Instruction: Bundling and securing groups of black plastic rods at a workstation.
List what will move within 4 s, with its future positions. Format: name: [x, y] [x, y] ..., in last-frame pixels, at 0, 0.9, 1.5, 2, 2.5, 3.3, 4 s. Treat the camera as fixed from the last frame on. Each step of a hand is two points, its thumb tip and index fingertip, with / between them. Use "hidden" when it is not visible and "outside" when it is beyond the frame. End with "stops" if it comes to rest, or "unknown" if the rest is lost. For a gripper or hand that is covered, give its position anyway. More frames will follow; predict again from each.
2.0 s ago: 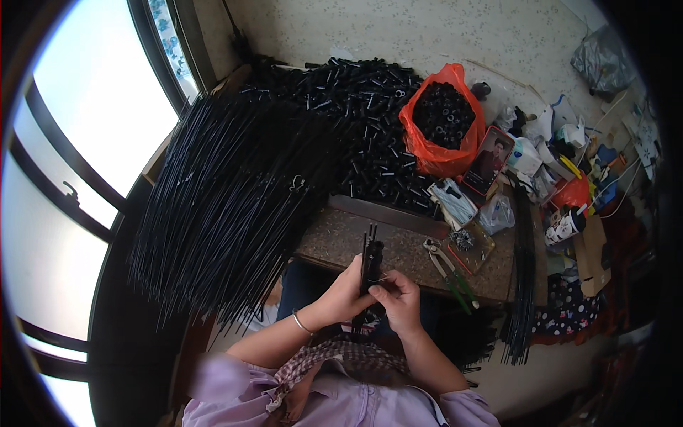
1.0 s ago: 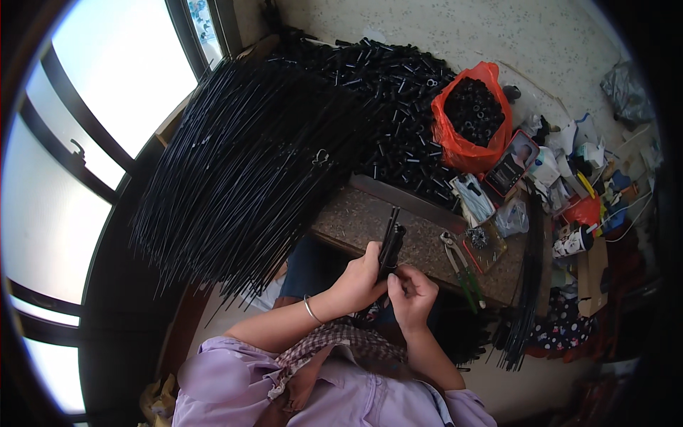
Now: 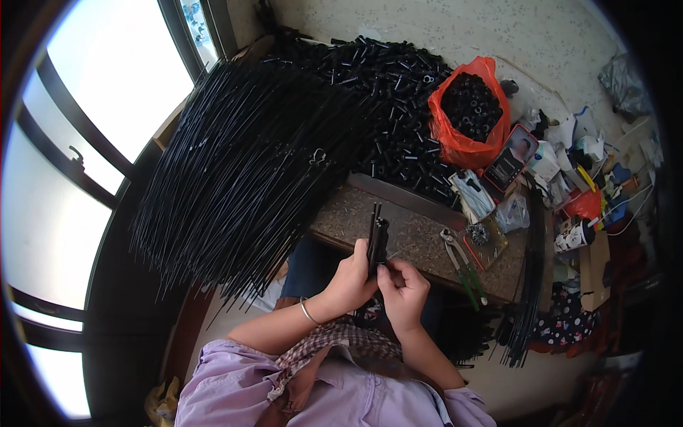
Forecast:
wired bundle of black umbrella ribs: [376, 249] [368, 271] [382, 253] [372, 214] [385, 236] [363, 217] [380, 216]
green-handled pincers: [461, 264] [461, 264] [461, 264] [437, 288] [407, 316] [412, 304] [431, 286]
left hand: [380, 273]/[374, 250] [378, 289]/[389, 279] [407, 279]/[397, 264] [405, 290]/[386, 162] [404, 319]/[412, 198] [395, 303]/[400, 224] [407, 308]/[406, 223]
right hand: [381, 269]/[386, 264] [373, 280]/[389, 263] [461, 297]/[471, 278] [442, 328]/[454, 325] [416, 354]/[402, 345] [418, 339]/[409, 335] [425, 303]/[438, 279]

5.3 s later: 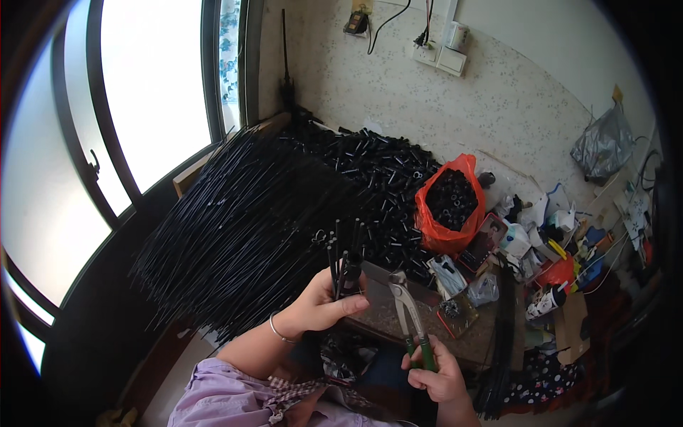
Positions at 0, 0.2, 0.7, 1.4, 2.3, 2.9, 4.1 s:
wired bundle of black umbrella ribs: [345, 273] [347, 283] [339, 273] [348, 276] [365, 282] [380, 293] [393, 312]
green-handled pincers: [411, 322] [418, 325] [399, 329] [378, 357] [381, 350] [381, 352] [484, 287]
left hand: [370, 308]/[368, 284] [364, 317]/[364, 302] [357, 300]/[355, 287] [374, 296]/[374, 286] [394, 333]/[386, 293] [405, 323]/[392, 304] [415, 341]/[413, 314]
right hand: [411, 371]/[412, 344] [420, 367]/[425, 353] [427, 364]/[429, 352] [386, 394]/[372, 392] [379, 372]/[380, 356] [365, 377]/[361, 370] [459, 307]/[467, 303]

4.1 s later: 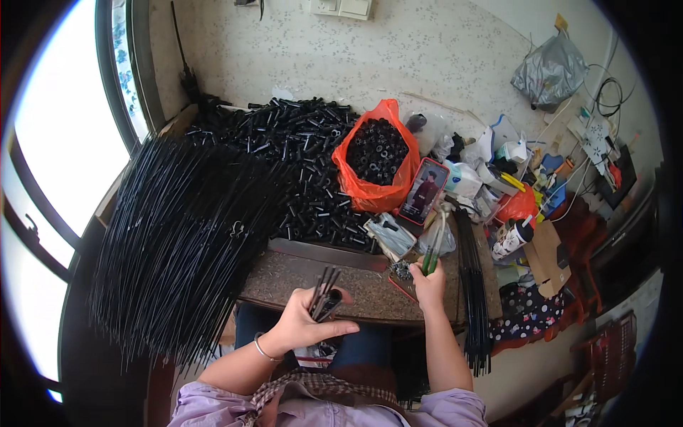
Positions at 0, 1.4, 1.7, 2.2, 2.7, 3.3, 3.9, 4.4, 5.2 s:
wired bundle of black umbrella ribs: [323, 301] [255, 281] [284, 294] [299, 293] [282, 296] [288, 294] [284, 312] [346, 340] [357, 294]
green-handled pincers: [434, 241] [347, 336] [339, 350] [355, 340] [351, 337] [364, 294] [383, 298] stops
left hand: [356, 328]/[347, 298] [299, 340]/[291, 254] [327, 327]/[313, 293] [334, 317]/[317, 293] [332, 329]/[310, 303] [319, 313]/[308, 287] [170, 268]/[190, 282] [321, 342]/[321, 354] [364, 188]/[361, 182]
right hand: [412, 268]/[419, 262] [355, 367]/[348, 361] [351, 374]/[331, 351] [357, 362]/[354, 346] [345, 360]/[344, 343] [373, 324]/[377, 314] [415, 337]/[427, 277] [411, 325]/[401, 314] [399, 255]/[395, 252]

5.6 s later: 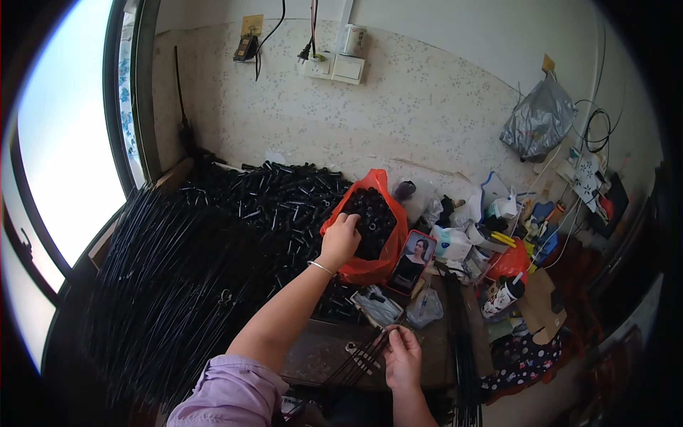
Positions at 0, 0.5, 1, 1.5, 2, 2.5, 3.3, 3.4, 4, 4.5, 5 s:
wired bundle of black umbrella ribs: [354, 368] [297, 385] [286, 414] [312, 411] [305, 415] [297, 422] [288, 412] [285, 398] [249, 392] [243, 388] [266, 389]
green-handled pincers: [366, 365] [366, 365] [366, 365] [366, 365] [366, 365] [366, 365] [366, 368] [360, 371] [320, 399] [312, 396] [336, 400]
black plastic notched cap: hidden [310, 362] [300, 398] [328, 387] [315, 399] [299, 407] [293, 395] [289, 384] [249, 377] [233, 371] [267, 374]
left hand: [355, 237]/[357, 231] [299, 362]/[310, 349] [286, 397]/[297, 394] [318, 397]/[314, 392] [321, 408]/[312, 393] [286, 408]/[314, 406] [313, 408]/[318, 399] [294, 394]/[320, 384] [244, 363]/[284, 357] [265, 378]/[273, 357] [302, 412]/[296, 365]
right hand: [395, 331]/[390, 329] [327, 371]/[327, 362] [312, 400]/[309, 380] [333, 392]/[335, 373] [324, 405]/[327, 395] [301, 416]/[328, 377] [373, 396]/[374, 378] [360, 400]/[361, 385] outside/[345, 424] [338, 416]/[344, 403] outside/[339, 420]

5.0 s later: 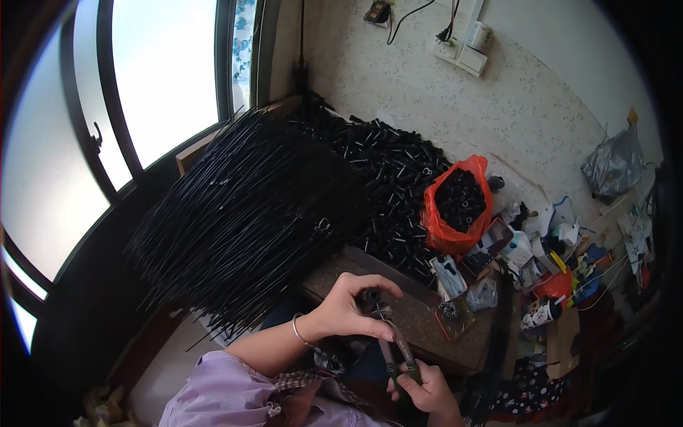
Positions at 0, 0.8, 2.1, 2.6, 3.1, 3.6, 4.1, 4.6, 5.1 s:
wired bundle of black umbrella ribs: [363, 312] [364, 313] [401, 327] [388, 340] [372, 314] [373, 316] [367, 308] stops
green-handled pincers: [396, 347] [390, 353] [478, 308] [469, 320] [442, 317] [396, 355] [402, 347] [394, 348] [406, 324]
black plastic notched cap: [369, 297] [368, 299] [409, 317] [398, 328] [376, 302] [376, 304] [370, 296] [368, 301] [370, 297]
left hand: [394, 338]/[396, 294] [399, 324]/[394, 303] [430, 334]/[433, 301] [426, 350]/[423, 302] [405, 335]/[412, 281] [407, 324]/[403, 303] [406, 317]/[402, 295] [401, 326]/[393, 304] [398, 306]/[397, 282]
right hand: [394, 377]/[395, 367] [388, 376]/[378, 347] [440, 317]/[448, 311] [414, 334]/[428, 327] [419, 349]/[412, 346] [403, 383]/[391, 359] [394, 367]/[402, 340] [388, 366]/[396, 339] [405, 349]/[409, 335]

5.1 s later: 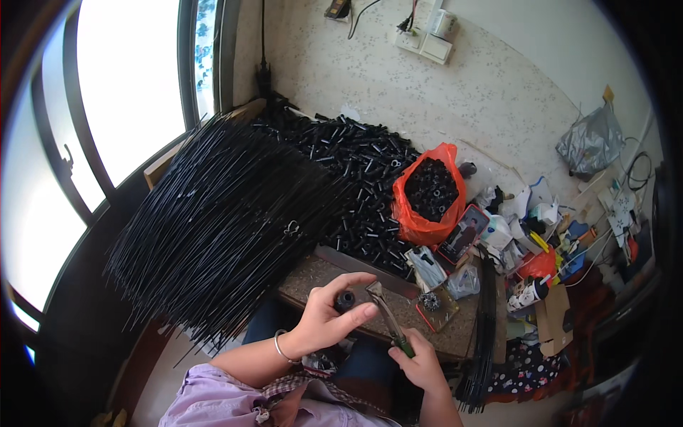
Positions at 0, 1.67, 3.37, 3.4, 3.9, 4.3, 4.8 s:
wired bundle of black umbrella ribs: [341, 312] [246, 229] hidden hidden hidden hidden hidden
green-handled pincers: [391, 320] [414, 321] stops
loose bunch of thin black rods: hidden [484, 314] [407, 214] [408, 215] [378, 250] [381, 254] [465, 255]
left hand: [373, 308]/[371, 283] [261, 231]/[255, 229] [431, 238]/[423, 235] [430, 238]/[422, 236] [392, 250]/[400, 246] [394, 260]/[401, 262] [345, 229]/[360, 235]
right hand: [390, 348]/[393, 333] [469, 330]/[485, 324] [384, 315]/[394, 293] [383, 312]/[397, 290] [368, 332]/[364, 322] [374, 322]/[371, 322] [455, 289]/[447, 288]

